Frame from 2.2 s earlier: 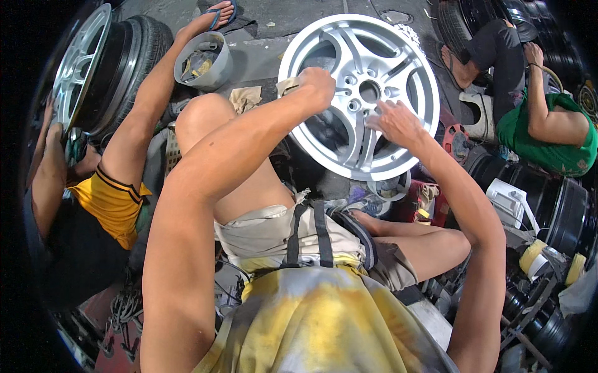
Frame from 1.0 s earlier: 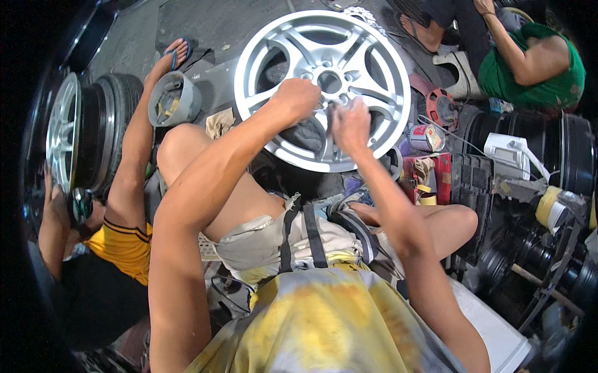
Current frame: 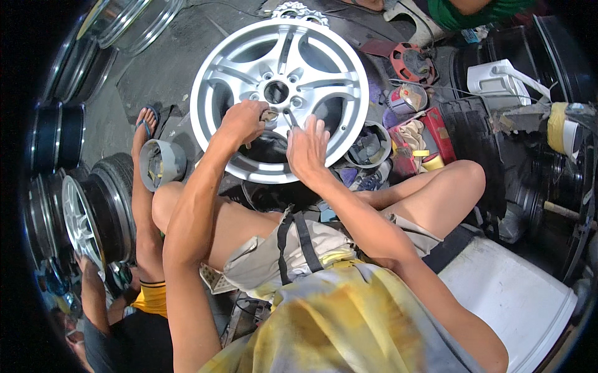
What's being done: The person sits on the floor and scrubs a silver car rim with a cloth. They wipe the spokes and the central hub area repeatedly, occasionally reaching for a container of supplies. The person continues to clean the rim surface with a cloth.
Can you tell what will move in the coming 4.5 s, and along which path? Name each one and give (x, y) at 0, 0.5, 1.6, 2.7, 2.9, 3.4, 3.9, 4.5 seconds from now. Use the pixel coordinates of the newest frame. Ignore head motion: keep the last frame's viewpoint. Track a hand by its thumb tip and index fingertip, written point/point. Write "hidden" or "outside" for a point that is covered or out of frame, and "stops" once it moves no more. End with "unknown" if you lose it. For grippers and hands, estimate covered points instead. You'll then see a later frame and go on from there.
beige cloth rag: (266, 117) (279, 127) (259, 101) (269, 109) (265, 99) (260, 85) stops
small tan piece of sandpaper: (291, 132) (312, 145) (288, 131) (311, 153) (304, 116) (313, 123) (322, 146) (323, 145)
left hand: (259, 122)/(266, 112) (271, 133)/(287, 126) (253, 106)/(268, 95) (259, 111)/(269, 103) (252, 108)/(266, 95) (245, 95)/(254, 84) stops
right hand: (291, 134)/(297, 138) (312, 150)/(316, 147) (291, 144)/(291, 144) (311, 156)/(314, 158) (317, 130)/(312, 122) (324, 143)/(328, 136) (325, 149)/(327, 144) (326, 151)/(327, 145)

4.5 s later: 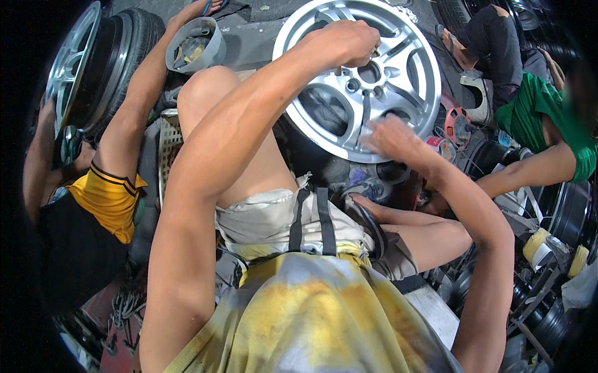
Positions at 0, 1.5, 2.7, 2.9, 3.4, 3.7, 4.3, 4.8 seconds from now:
beige cloth rag: (368, 56) (358, 54) (358, 60) (356, 60) (358, 62) (350, 64) (346, 62) (344, 67)
small tan piece of sandpaper: (365, 140) (376, 126) (362, 142) (361, 135) (358, 140) (356, 110) (352, 129) (355, 97)
left hand: (352, 49)/(361, 47) (345, 50)/(357, 47) (349, 55)/(363, 54) (347, 55)/(362, 55) (350, 58)/(360, 58) (345, 62)/(356, 64) (341, 62)/(352, 63) (343, 66)/(349, 66)
right hand: (366, 147)/(367, 142) (375, 134)/(372, 136) (366, 142)/(361, 147) (363, 141)/(359, 144) (355, 145)/(353, 150) (353, 114)/(352, 118) (349, 127)/(347, 130) (351, 104)/(348, 107)

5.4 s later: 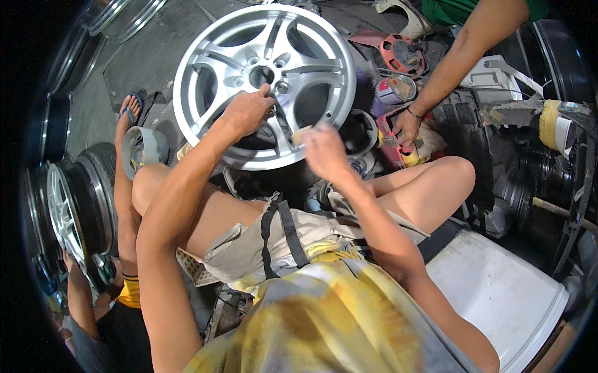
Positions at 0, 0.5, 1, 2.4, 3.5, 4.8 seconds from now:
beige cloth rag: (268, 112) (278, 107) (268, 102) (274, 122) (260, 74) (268, 78)
small tan piece of sandpaper: (301, 136) (343, 121) (332, 121) (340, 118) (339, 116) (367, 105)
left hand: (258, 116)/(269, 105) (275, 107)/(279, 100) (266, 134)/(274, 113) (273, 149)/(276, 137) (243, 101)/(258, 88) (256, 50)/(263, 61)
right hand: (305, 137)/(304, 141) (347, 123)/(342, 124) (338, 124)/(338, 126) (345, 122)/(344, 123) (347, 120)/(344, 120) (364, 104)/(363, 104)

